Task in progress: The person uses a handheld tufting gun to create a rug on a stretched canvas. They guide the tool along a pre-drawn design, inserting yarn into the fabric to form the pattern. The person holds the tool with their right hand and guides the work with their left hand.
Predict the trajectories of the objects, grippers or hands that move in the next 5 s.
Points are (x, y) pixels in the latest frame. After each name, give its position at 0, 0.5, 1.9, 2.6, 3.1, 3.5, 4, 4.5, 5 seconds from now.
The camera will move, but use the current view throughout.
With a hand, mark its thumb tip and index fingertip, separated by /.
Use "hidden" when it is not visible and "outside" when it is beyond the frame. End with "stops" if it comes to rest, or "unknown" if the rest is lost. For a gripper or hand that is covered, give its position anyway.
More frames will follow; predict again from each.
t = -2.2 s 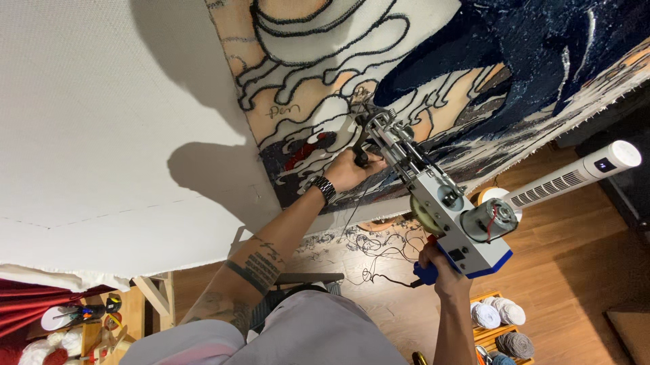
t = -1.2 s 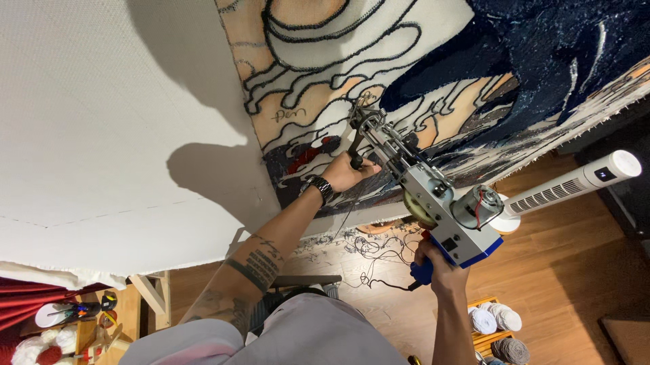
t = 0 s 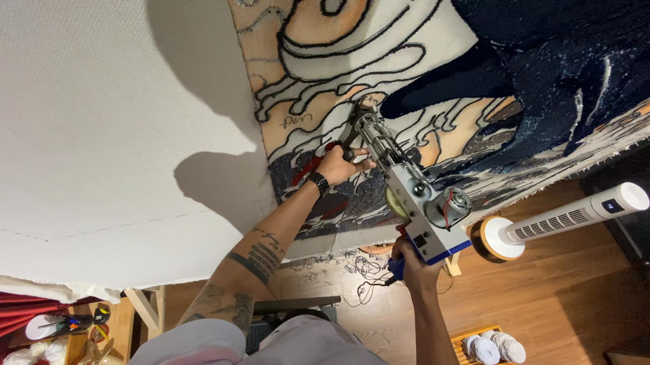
silver and blue tufting gun: (410, 190) (415, 193) (445, 226) (451, 227) (436, 213) (435, 212) (434, 208) (434, 207) (420, 194)
left hand: (369, 159)/(364, 153) (380, 161)/(379, 156) (385, 187)/(381, 182) (389, 197)/(389, 195) (383, 193)/(379, 195) (382, 191)/(375, 194) (381, 189)/(378, 190) (381, 188)/(372, 189) (380, 174)/(375, 167)
right hand: (398, 237)/(395, 249) (401, 244)/(402, 259) (435, 283)/(440, 258) (441, 285)/(441, 265) (432, 275)/(425, 255) (431, 270)/(427, 254) (432, 267)/(425, 248) (430, 265)/(424, 246) (410, 253)/(409, 236)

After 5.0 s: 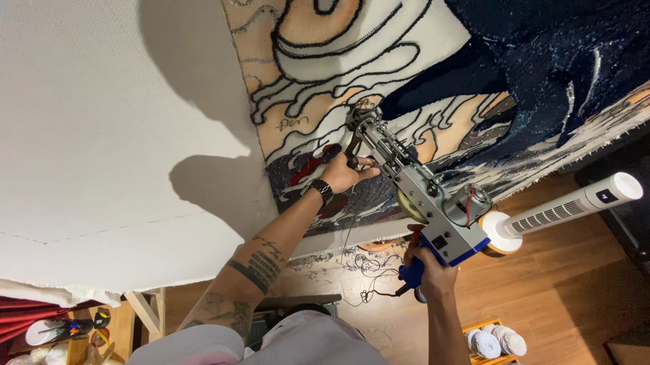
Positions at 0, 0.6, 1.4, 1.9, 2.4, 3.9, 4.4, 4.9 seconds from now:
silver and blue tufting gun: (418, 191) (407, 186) (419, 194) (446, 218) (431, 228) (354, 274) (407, 262) (433, 265)
left hand: (378, 172)/(373, 165) (374, 163)/(367, 155) (357, 157)/(365, 161) (392, 184)/(389, 185) (388, 195)/(387, 193) (316, 240)/(317, 228) (362, 230)/(347, 222) (378, 226)/(376, 228)
right hand: (411, 249)/(410, 233) (405, 243)/(405, 231) (411, 249)/(418, 236) (439, 281)/(432, 255) (424, 293)/(423, 279) (367, 334)/(377, 313) (410, 312)/(415, 315) (429, 310)/(436, 323)

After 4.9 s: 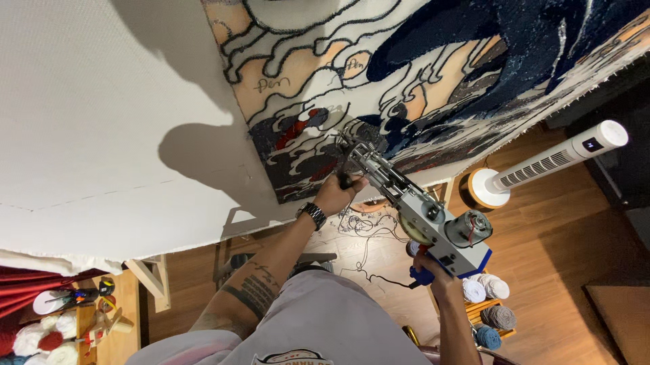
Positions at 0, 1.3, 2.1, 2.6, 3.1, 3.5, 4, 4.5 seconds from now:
silver and blue tufting gun: (421, 216) (428, 186) (423, 164) (416, 154) (400, 146) (398, 148) (404, 140) (411, 140)
left hand: (367, 183)/(365, 185) (368, 166)/(357, 177) (360, 144)/(356, 157) (360, 137)/(359, 143) (355, 124)/(350, 120) (354, 124)/(346, 118) (362, 122)/(349, 116) (366, 116)/(357, 106)
right hand: (418, 258)/(425, 269) (431, 237)/(429, 244) (421, 219)/(418, 218) (411, 209)/(413, 212) (396, 198)/(398, 192) (391, 200)/(396, 193) (396, 194)/(397, 199) (399, 195)/(400, 189)

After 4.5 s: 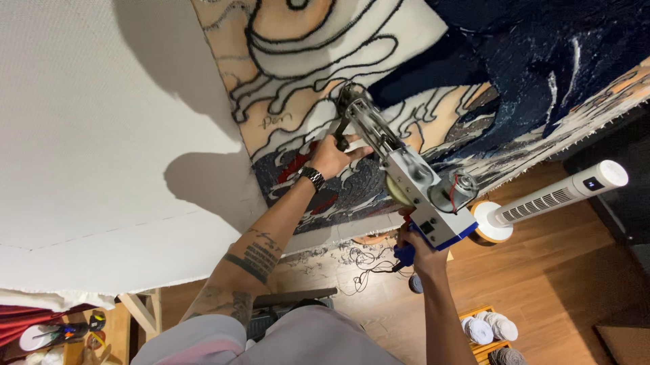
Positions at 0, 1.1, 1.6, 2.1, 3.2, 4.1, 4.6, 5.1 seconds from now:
silver and blue tufting gun: (410, 176) (445, 210) (430, 209) (423, 204) (402, 182) (411, 176) (423, 191) (451, 211)
left hand: (368, 151)/(360, 142) (395, 180)/(392, 178) (381, 186)/(378, 184) (379, 188)/(377, 183) (362, 162)/(359, 154) (374, 148)/(368, 141) (376, 157)/(375, 163) (394, 164)/(397, 172)
right hand: (398, 231)/(399, 224) (436, 274)/(431, 259) (424, 271)/(419, 258) (420, 265)/(417, 257) (397, 233)/(395, 232) (401, 228)/(402, 226) (416, 249)/(415, 249) (440, 272)/(435, 259)

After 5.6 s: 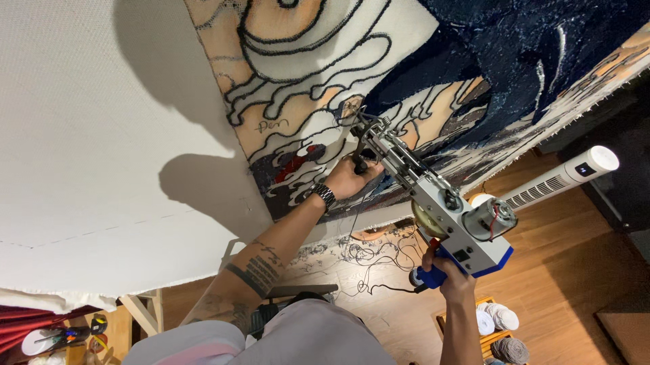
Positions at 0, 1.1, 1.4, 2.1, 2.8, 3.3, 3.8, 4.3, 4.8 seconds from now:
silver and blue tufting gun: (436, 198) (410, 180) (404, 173) (409, 165) (420, 176) (443, 200) (444, 206) (430, 198) (424, 190)
left hand: (380, 170)/(379, 170) (360, 158)/(364, 154) (358, 149)/(361, 148) (371, 143)/(363, 139) (371, 146)/(369, 150) (385, 166)/(385, 167) (388, 174)/(390, 173) (376, 177)/(378, 176) (371, 173)/(374, 174)
right hand: (433, 260)/(428, 247) (411, 236)/(408, 233) (403, 226)/(401, 217) (407, 220)/(405, 209) (418, 235)/(415, 224) (440, 260)/(442, 237) (446, 266)/(447, 242) (434, 257)/(433, 238) (430, 249)/(429, 231)

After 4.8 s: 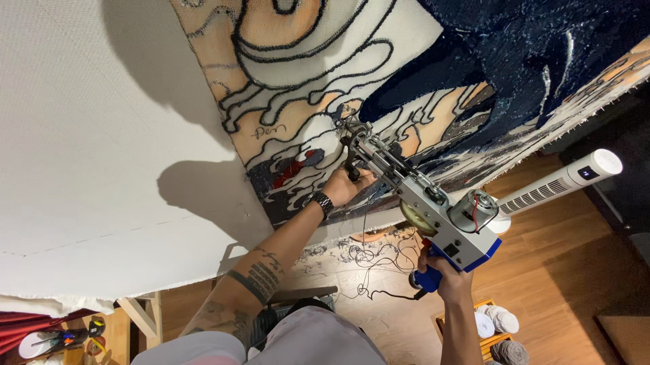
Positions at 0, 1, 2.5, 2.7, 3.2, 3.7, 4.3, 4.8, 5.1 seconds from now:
silver and blue tufting gun: (425, 198) (407, 178) (437, 203) (450, 210) (450, 217) (434, 205) (428, 198) (418, 187) (412, 180)
left hand: (371, 178)/(373, 179) (368, 158)/(361, 155) (380, 167)/(380, 173) (389, 172)/(390, 168) (389, 181)/(389, 180) (377, 181)/(375, 180) (374, 178)/(372, 180) (373, 168)/(370, 171) (368, 163)/(366, 156)
right hand: (430, 260)/(430, 241) (400, 231)/(402, 230) (438, 262)/(441, 237) (447, 272)/(444, 244) (450, 279)/(452, 252) (438, 269)/(437, 245) (434, 258)/(431, 237) (425, 246)/(420, 222) (420, 237)/(413, 215)

